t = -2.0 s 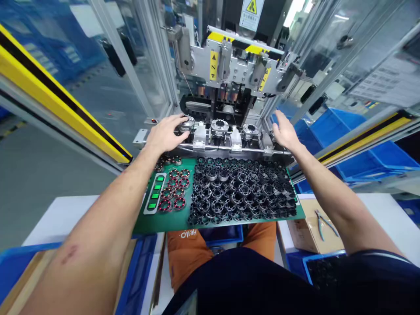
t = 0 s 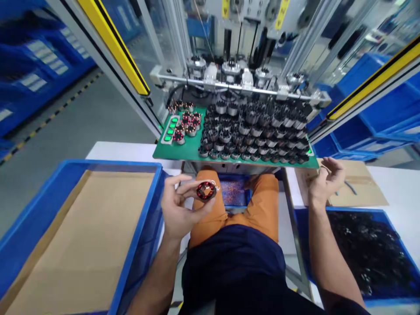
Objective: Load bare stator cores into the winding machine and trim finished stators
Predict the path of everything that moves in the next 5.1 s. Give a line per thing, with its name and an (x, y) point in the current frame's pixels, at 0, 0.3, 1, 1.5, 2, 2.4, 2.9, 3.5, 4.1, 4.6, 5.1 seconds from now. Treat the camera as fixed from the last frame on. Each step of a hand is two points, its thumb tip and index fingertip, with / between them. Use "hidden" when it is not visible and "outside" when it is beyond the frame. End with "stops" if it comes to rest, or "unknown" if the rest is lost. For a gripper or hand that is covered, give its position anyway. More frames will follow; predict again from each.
stator wound with red copper wire: (206, 190) (243, 201) (261, 183) (260, 181) (254, 191) (260, 189) (249, 189) (238, 183) (240, 183) (241, 189) (244, 190)
left hand: (214, 199)/(191, 182) (244, 211)/(242, 189) (243, 186)/(253, 188) (252, 185)/(249, 176) (248, 186)/(248, 183) (242, 187)/(240, 191) (255, 198)/(250, 171) (247, 182)/(241, 172) (252, 186)/(246, 173) (253, 191)/(249, 181) (238, 181)/(248, 197)
right hand: (322, 169)/(327, 158) (263, 205)/(256, 181) (263, 183)/(258, 169) (260, 183)/(260, 167) (255, 194)/(253, 171) (262, 187)/(257, 169) (250, 191)/(247, 167) (258, 175)/(258, 169) (251, 184)/(253, 183) (246, 186)/(245, 181) (252, 197)/(253, 191)

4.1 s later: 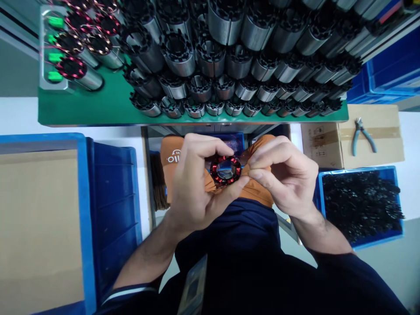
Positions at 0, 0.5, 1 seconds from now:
stator wound with red copper wire: (226, 170) (230, 176) (235, 178)
left hand: (252, 182)/(238, 154) (253, 181)/(245, 166) (224, 165)/(242, 185)
right hand: (249, 178)/(253, 173) (238, 175)/(237, 165) (250, 194)/(253, 183)

